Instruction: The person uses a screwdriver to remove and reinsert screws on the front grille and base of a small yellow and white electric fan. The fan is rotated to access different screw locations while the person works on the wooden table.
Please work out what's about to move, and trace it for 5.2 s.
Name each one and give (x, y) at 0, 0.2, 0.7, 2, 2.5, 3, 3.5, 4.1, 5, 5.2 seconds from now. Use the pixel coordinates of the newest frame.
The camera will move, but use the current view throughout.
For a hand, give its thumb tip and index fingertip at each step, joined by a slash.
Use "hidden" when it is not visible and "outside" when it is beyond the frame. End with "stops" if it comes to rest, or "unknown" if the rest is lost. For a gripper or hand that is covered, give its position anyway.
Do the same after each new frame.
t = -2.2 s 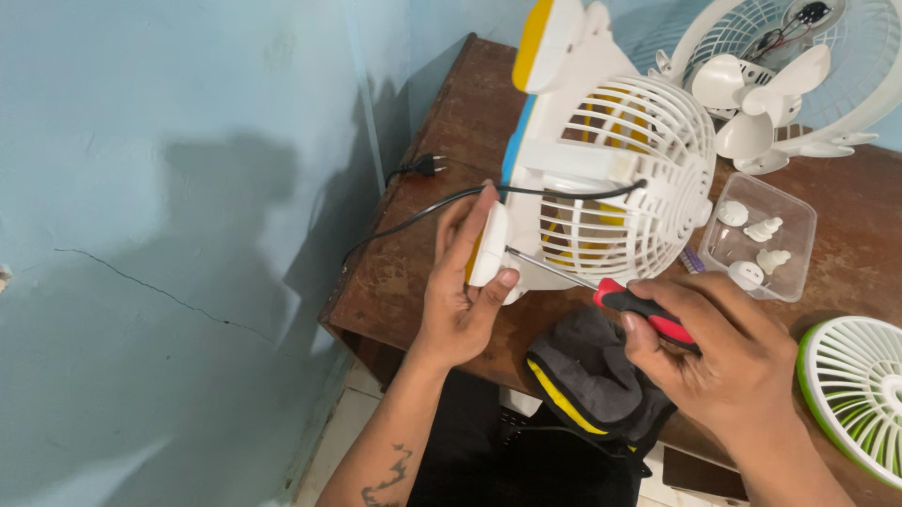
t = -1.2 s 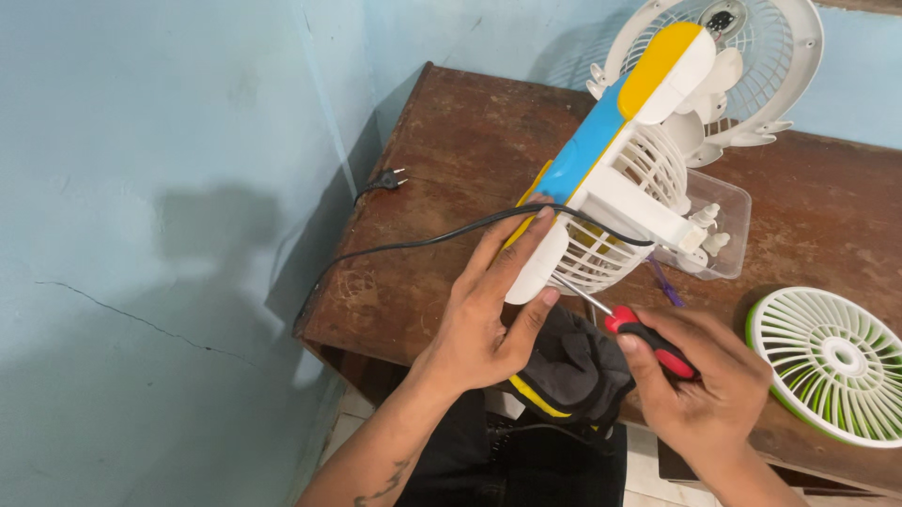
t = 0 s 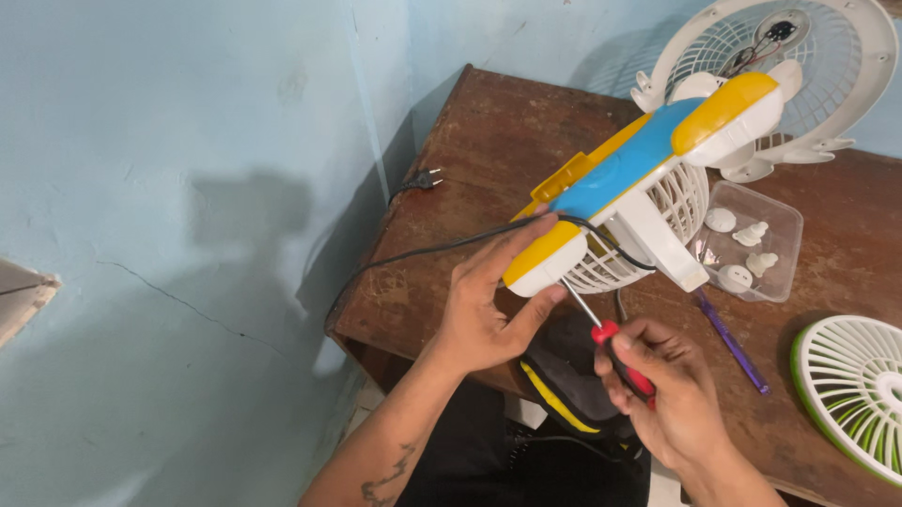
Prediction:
yellow, white and blue electric fan: (627, 183) (628, 182) (638, 175) (644, 180) (642, 167) (641, 172) (645, 169) (635, 159) (645, 157) (636, 150)
red and black screwdriver: (607, 335) (616, 332) (615, 327) (612, 335) (622, 321) (607, 326) (621, 318) (608, 309) (619, 302) (614, 301)
left hand: (558, 290)/(548, 221) (573, 285)/(551, 215) (573, 274)/(558, 213) (574, 277)/(564, 218) (578, 272)/(562, 226) (565, 267)/(551, 215) (579, 271)/(564, 210) (560, 261)/(538, 203) (566, 248)/(550, 199) (560, 251)/(541, 205)
right hand: (623, 338)/(616, 349) (625, 337)/(616, 337) (609, 336)/(636, 325) (623, 336)/(605, 334) (613, 329)/(639, 311) (617, 336)/(611, 322) (616, 329)/(646, 323) (621, 319)/(618, 315) (610, 310)/(635, 296) (612, 314)/(627, 298)

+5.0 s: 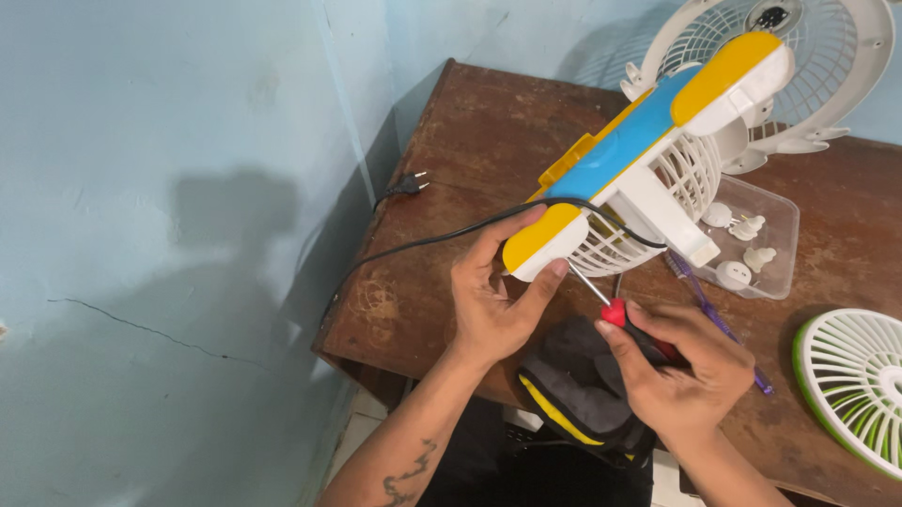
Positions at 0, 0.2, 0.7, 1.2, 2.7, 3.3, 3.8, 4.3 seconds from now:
yellow, white and blue electric fan: (641, 166) (631, 159) (643, 175) (636, 153) (668, 142) (659, 149) (639, 158) (641, 160)
red and black screwdriver: (617, 315) (612, 312) (617, 328) (603, 301) (767, 212) (760, 247) (753, 271) (759, 288)
left hand: (561, 263)/(542, 212) (554, 266)/(533, 217) (562, 280)/(546, 222) (555, 247)/(544, 190) (634, 225)/(636, 140) (617, 184)/(620, 144) (591, 225)/(603, 191) (615, 249)/(608, 193)
right hand: (609, 323)/(634, 309) (611, 326)/(625, 309) (607, 347)/(634, 320) (594, 302)/(617, 284) (717, 193)/(743, 204) (717, 218)/(734, 227) (702, 240)/(727, 243) (711, 260)/(735, 266)

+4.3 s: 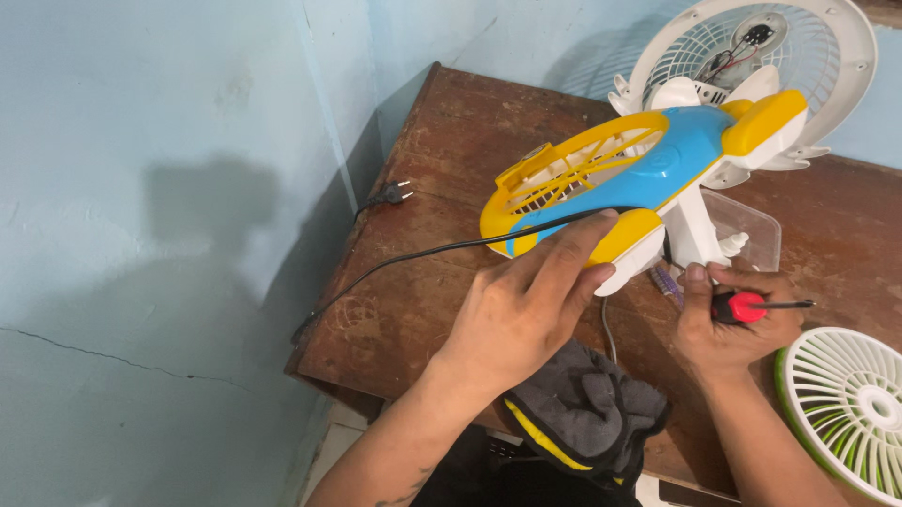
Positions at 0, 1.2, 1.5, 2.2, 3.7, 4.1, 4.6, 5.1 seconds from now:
yellow, white and blue electric fan: (634, 176) (605, 212) (614, 207) (609, 201) (602, 182) (607, 187) (625, 191) (670, 188)
red and black screwdriver: (746, 307) (774, 271) (772, 283) (662, 291) (651, 293) (637, 300) (644, 292) (665, 295)
left hand: (607, 272)/(602, 216) (644, 293)/(649, 199) (666, 249)/(690, 204) (558, 200)/(576, 180) (621, 249)/(642, 198) (596, 270)/(640, 209) (631, 256)/(653, 167) (664, 243)/(678, 193)
right hand: (699, 277)/(722, 284) (696, 240)/(696, 222) (698, 240)/(693, 225) (669, 306)/(688, 279) (639, 300)/(674, 289) (629, 318)/(649, 302) (650, 304)/(648, 295) (654, 303)/(689, 300)

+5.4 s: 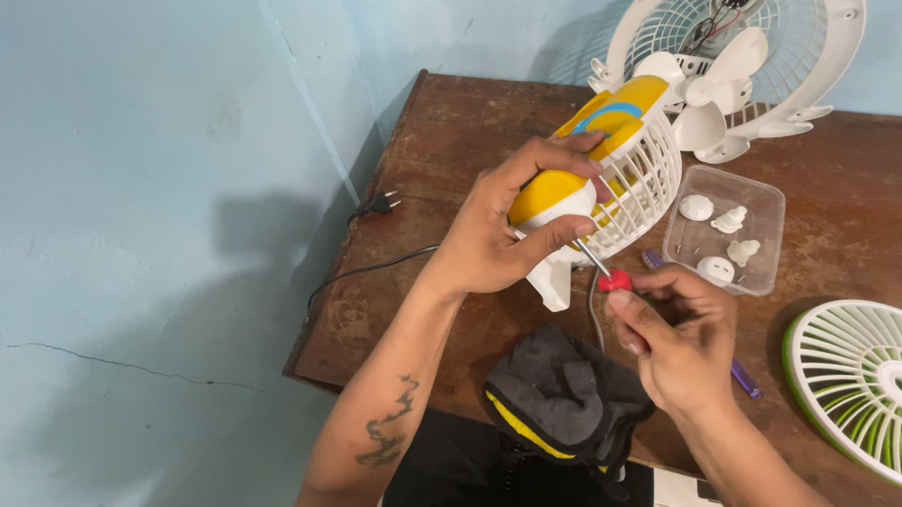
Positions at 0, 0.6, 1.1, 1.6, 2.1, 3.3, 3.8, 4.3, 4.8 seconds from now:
yellow, white and blue electric fan: (595, 176) (590, 174) (573, 181) (588, 163) (603, 175) (611, 179) (642, 150) (594, 155) (522, 155)
red and black screwdriver: (616, 283) (618, 283) (609, 284) (690, 258) (672, 232) (662, 283) (665, 268) (654, 248) (746, 225)
left hand: (593, 231)/(588, 183) (589, 228)/(584, 184) (588, 235)/(575, 194) (567, 179)/(575, 99) (598, 173)/(619, 125) (544, 254)/(588, 187) (562, 239)/(599, 169) (521, 236)/(522, 160) (451, 259)/(433, 198)
right hand: (620, 297)/(628, 290) (610, 290)/(633, 279) (611, 298)/(616, 287) (682, 272)/(692, 249) (662, 245)/(686, 212) (649, 289)/(669, 256) (653, 274)/(677, 243) (641, 256)/(663, 226) (700, 213)/(698, 227)

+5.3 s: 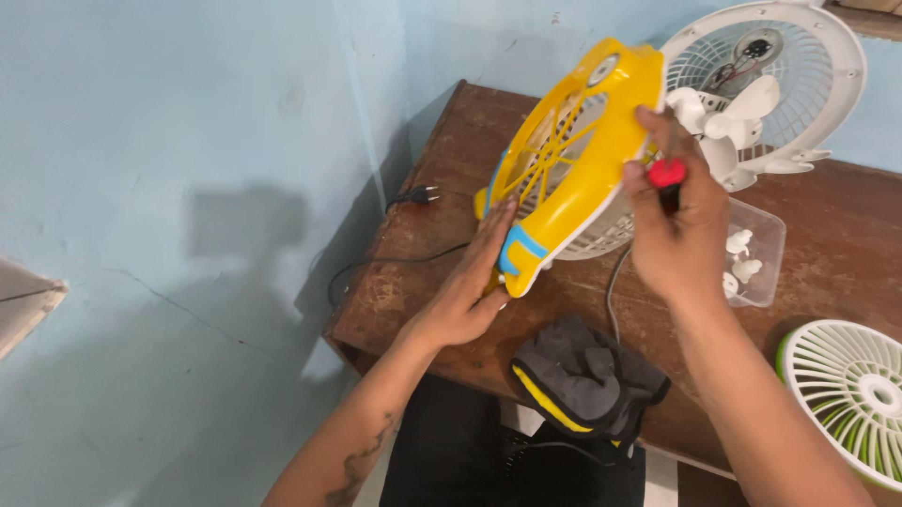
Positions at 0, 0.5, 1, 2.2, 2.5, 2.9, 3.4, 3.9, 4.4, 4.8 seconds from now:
yellow, white and blue electric fan: (585, 162) (581, 173) (592, 160) (592, 156) (595, 154) (604, 158) stops
red and black screwdriver: (665, 173) (639, 245) (631, 257) (636, 253) (636, 246) (637, 264) (635, 255) stops
left hand: (504, 291)/(506, 208) (473, 243)/(501, 183) (537, 191)/(545, 131) (544, 226)/(542, 154) (543, 223)/(540, 158) (543, 230)/(542, 162) (540, 227)/(538, 163) (543, 227)/(539, 160) (540, 223)/(536, 153) (542, 225)/(536, 161)
right hand: (628, 171)/(641, 116) (626, 249)/(609, 190) (635, 271)/(650, 243) (641, 272)/(669, 243) (642, 260)/(663, 235) (650, 271)/(661, 257) (642, 267)/(667, 244) (642, 266)/(672, 248) (637, 260)/(659, 243) (643, 261)/(668, 252)

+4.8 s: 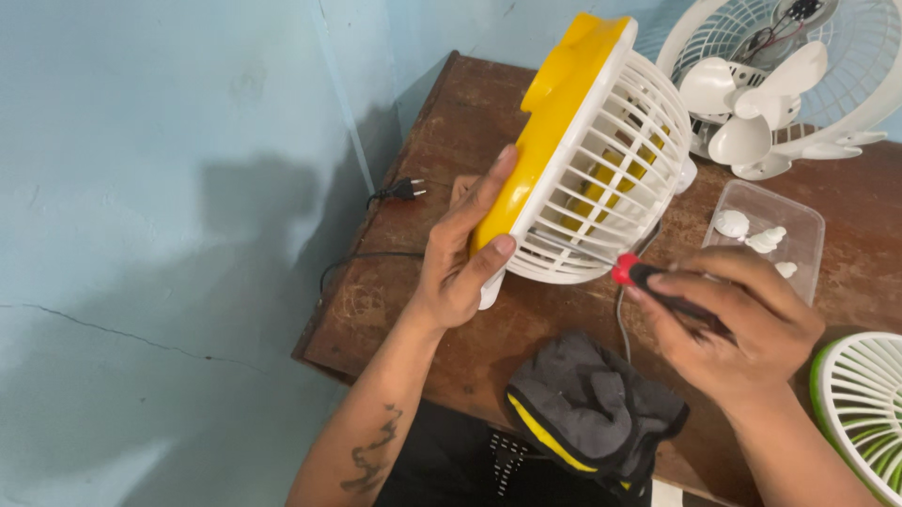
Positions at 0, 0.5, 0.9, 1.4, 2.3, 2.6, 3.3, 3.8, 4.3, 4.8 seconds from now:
yellow, white and blue electric fan: (589, 155) (587, 155) (585, 149) (578, 151) (577, 142) (576, 134) (619, 117) (581, 118) (588, 122) (590, 121)
red and black screwdriver: (627, 270) (623, 267) (621, 263) (717, 121) (692, 121) (712, 154) (779, 117) (615, 186) (522, 193) (547, 208)
left hand: (511, 243)/(505, 163) (505, 243)/(501, 160) (524, 238)/(506, 147) (570, 93)/outside (584, 100)/outside (581, 91)/(624, 10) (580, 48)/(606, 5) (586, 222)/(605, 162) (500, 215)/(519, 178) (537, 231)/(554, 196)
right hand: (636, 281)/(666, 273) (640, 266)/(639, 261) (617, 279)/(653, 252) (742, 153)/(765, 129) (708, 132)/(724, 122) (743, 180)/(717, 162) (760, 129)/(772, 92) (705, 152)/(701, 125) (665, 182)/(659, 132) (663, 190)/(652, 143)

